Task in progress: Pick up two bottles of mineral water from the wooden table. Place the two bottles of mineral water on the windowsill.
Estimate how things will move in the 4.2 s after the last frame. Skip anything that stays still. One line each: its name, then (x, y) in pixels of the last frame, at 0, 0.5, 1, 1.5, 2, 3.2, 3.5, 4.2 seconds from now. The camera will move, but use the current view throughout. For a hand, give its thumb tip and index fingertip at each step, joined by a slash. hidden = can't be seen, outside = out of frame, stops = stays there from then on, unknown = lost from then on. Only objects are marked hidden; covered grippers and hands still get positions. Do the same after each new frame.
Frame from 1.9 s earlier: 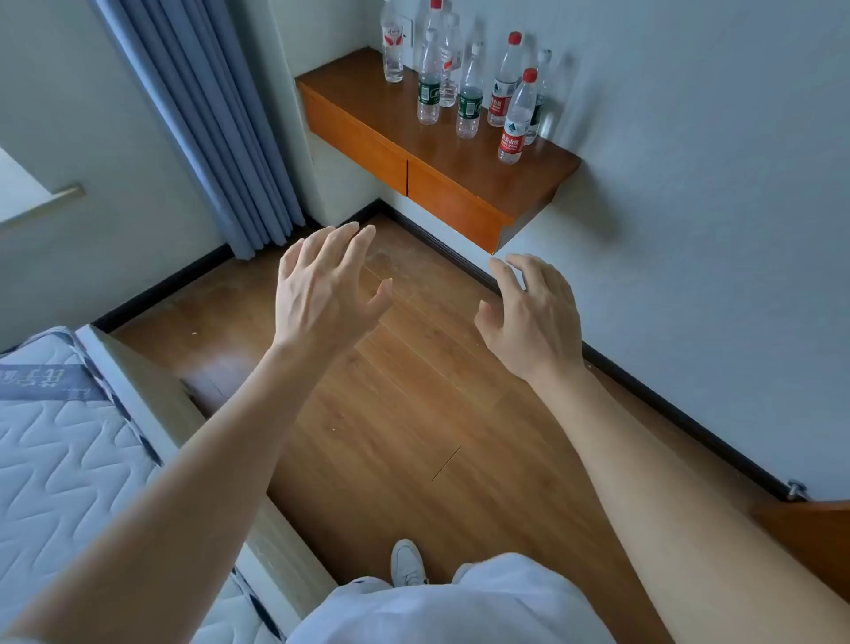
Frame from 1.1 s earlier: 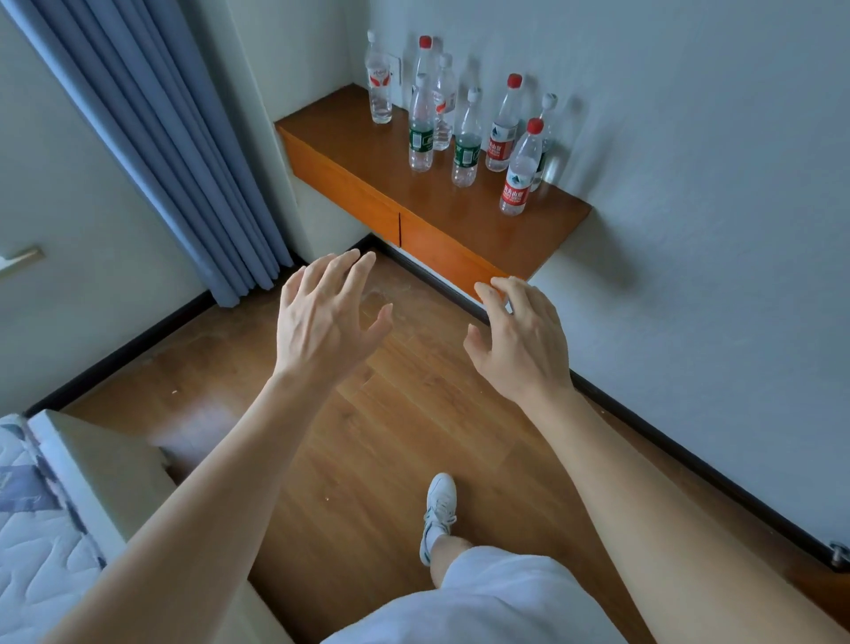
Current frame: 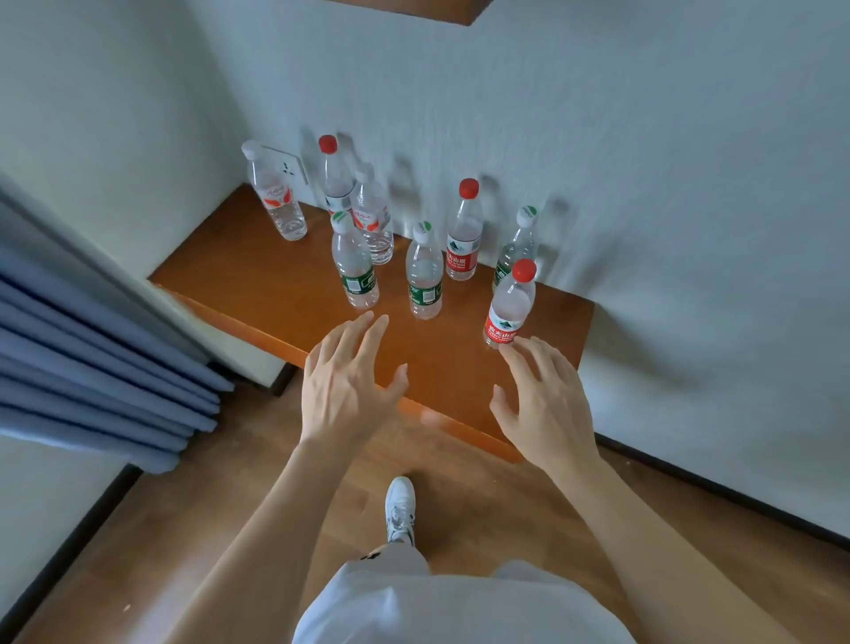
green-label water bottle: (424, 277) (424, 277) (424, 273) (440, 264) (444, 217) (57, 512) outside outside
red-capped, red-label water bottle: (510, 305) (510, 305) (509, 307) (520, 283) (542, 239) (182, 376) (49, 461) outside
left hand: (404, 362)/(378, 318) (415, 312)/(391, 273) (439, 285)/(406, 245) (462, 270)/(436, 240) (473, 222)/(453, 187) (97, 464)/(40, 491) outside outside
right hand: (497, 390)/(508, 352) (507, 341)/(540, 317) (476, 313)/(526, 297) (488, 282)/(532, 266) (501, 232)/(551, 219) (148, 425)/(156, 357) (23, 521)/(21, 453) outside

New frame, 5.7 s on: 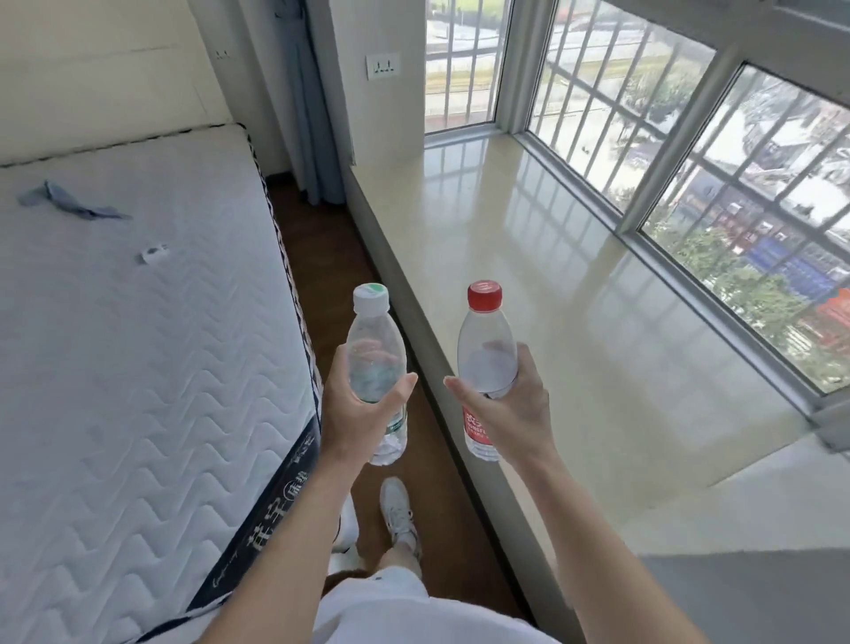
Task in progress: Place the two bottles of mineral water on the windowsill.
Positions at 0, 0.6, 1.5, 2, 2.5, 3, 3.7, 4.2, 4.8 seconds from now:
green-label water bottle: (377, 374) (280, 170) (330, 39) (387, 40) (426, 61) (451, 123) (459, 146) (460, 151) (456, 133)
red-capped, red-label water bottle: (486, 369) (380, 198) (386, 82) (432, 78) (455, 92) (472, 142) (479, 171) (479, 175) (472, 156)
left hand: (413, 375)/(379, 344) (314, 191)/(293, 182) (349, 76)/(336, 54) (401, 70)/(393, 55) (430, 83)/(435, 72) (452, 141)/(456, 135) (457, 164)/(464, 155) (454, 169)/(462, 162) (436, 147)/(447, 135)
right hand: (447, 380)/(486, 356) (349, 200)/(376, 185) (367, 81)/(383, 74) (414, 80)/(431, 78) (439, 95)/(456, 97) (458, 140)/(478, 150) (464, 169)/(476, 181) (462, 178)/(477, 181) (464, 177)/(485, 172)

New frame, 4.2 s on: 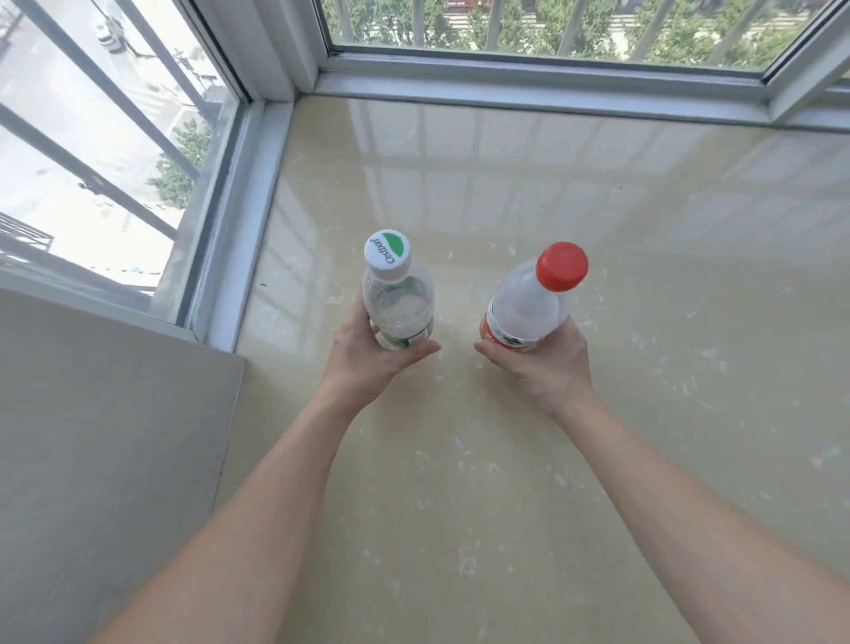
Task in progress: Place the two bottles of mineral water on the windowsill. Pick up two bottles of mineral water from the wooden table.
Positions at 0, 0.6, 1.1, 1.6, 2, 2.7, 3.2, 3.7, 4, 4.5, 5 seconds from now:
green-label water bottle: (398, 297) (415, 311) (415, 311) (415, 311) (415, 311) hidden hidden hidden hidden hidden hidden
left hand: (435, 347)/(399, 299) (368, 391)/(330, 314) unknown
right hand: (479, 346)/(511, 309) (613, 398)/(616, 313) unknown

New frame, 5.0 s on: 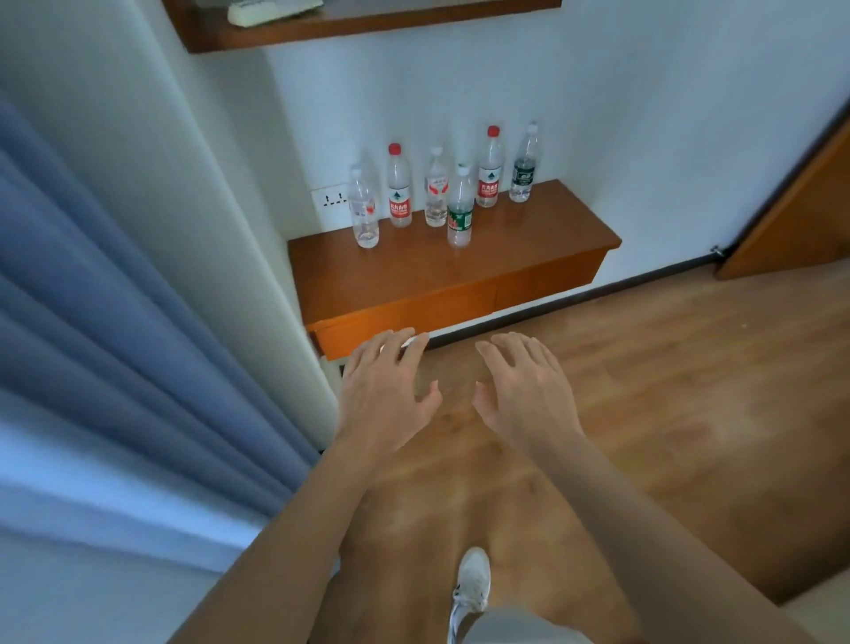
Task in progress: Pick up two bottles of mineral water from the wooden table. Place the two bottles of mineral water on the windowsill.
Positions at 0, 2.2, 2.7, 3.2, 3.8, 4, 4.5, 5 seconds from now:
clear white-capped water bottle: (363, 210) hidden (384, 160) (361, 147) (364, 248) (411, 335) outside outside
green-label water bottle: (461, 208) (456, 192) (444, 161) (403, 154) (343, 228) (355, 293) (403, 559) outside
right hand: (472, 390)/(481, 351) (440, 201)/(451, 183) (428, 163)/(440, 143) (386, 156)/(393, 134) (356, 237)/(324, 222) (380, 308)/(342, 289) (465, 578)/(393, 584) outside

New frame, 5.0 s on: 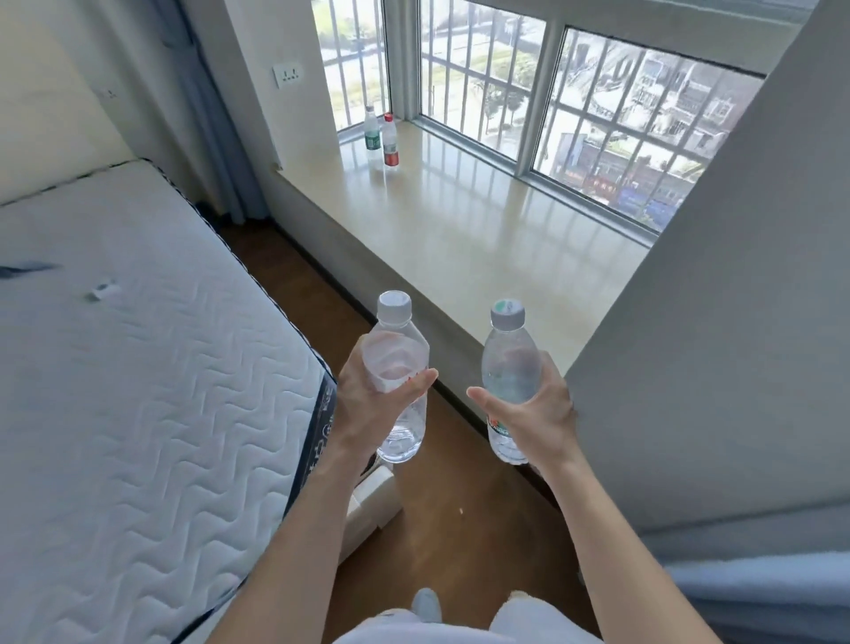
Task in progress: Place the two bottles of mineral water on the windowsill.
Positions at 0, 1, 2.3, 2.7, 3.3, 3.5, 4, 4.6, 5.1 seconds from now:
clear white-capped water bottle: (396, 377) (397, 51) outside outside outside outside (302, 15) (334, 86) (334, 97)
green-label water bottle: (510, 381) (416, 186) (266, 99) (271, 64) (321, 50) (330, 54) (347, 90) (369, 136) (368, 145)
left hand: (433, 371)/(391, 333) (385, 184)/(348, 176) (239, 100)/(220, 95) (248, 60)/(234, 55) (301, 57)/(299, 55) (317, 72)/(315, 63) (329, 96)/(332, 104) (357, 148)/(356, 140) (352, 161)/(354, 152)
right hand: (468, 391)/(507, 366) (396, 200)/(413, 186) (250, 105)/(265, 100) (257, 69)/(270, 64) (313, 68)/(327, 65) (324, 75)/(340, 74) (343, 112)/(360, 109) (362, 148)/(381, 152) (360, 163)/(375, 158)

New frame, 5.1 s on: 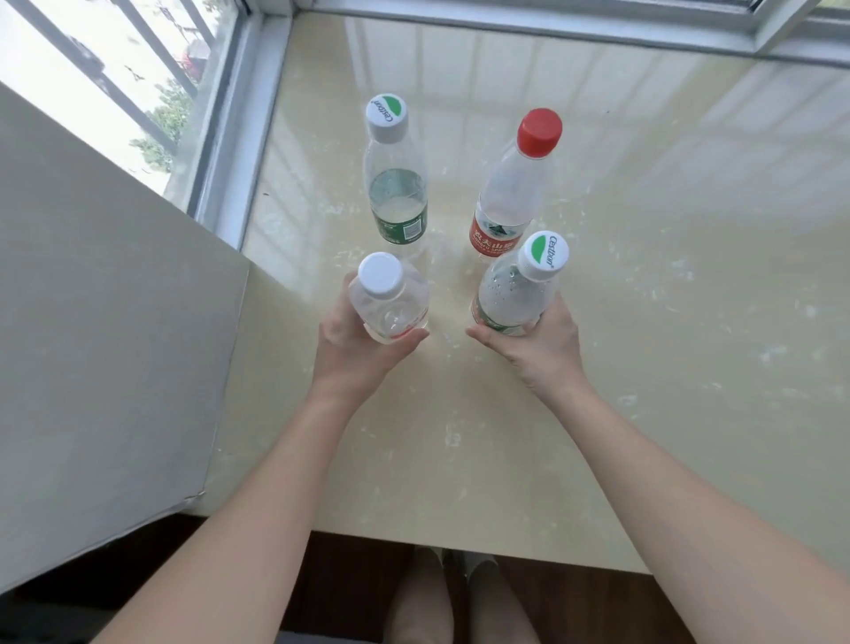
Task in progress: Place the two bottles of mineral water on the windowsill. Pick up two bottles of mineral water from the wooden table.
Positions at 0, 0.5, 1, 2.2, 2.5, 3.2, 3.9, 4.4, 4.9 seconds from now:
clear white-capped water bottle: (390, 297) (383, 289) (417, 344) (417, 344) (417, 344) hidden hidden hidden hidden
left hand: (421, 335)/(384, 290) (421, 329)/(382, 285) (336, 365)/(318, 269) unknown
right hand: (467, 330)/(508, 287) (456, 341)/(495, 298) (578, 363)/(578, 292) unknown

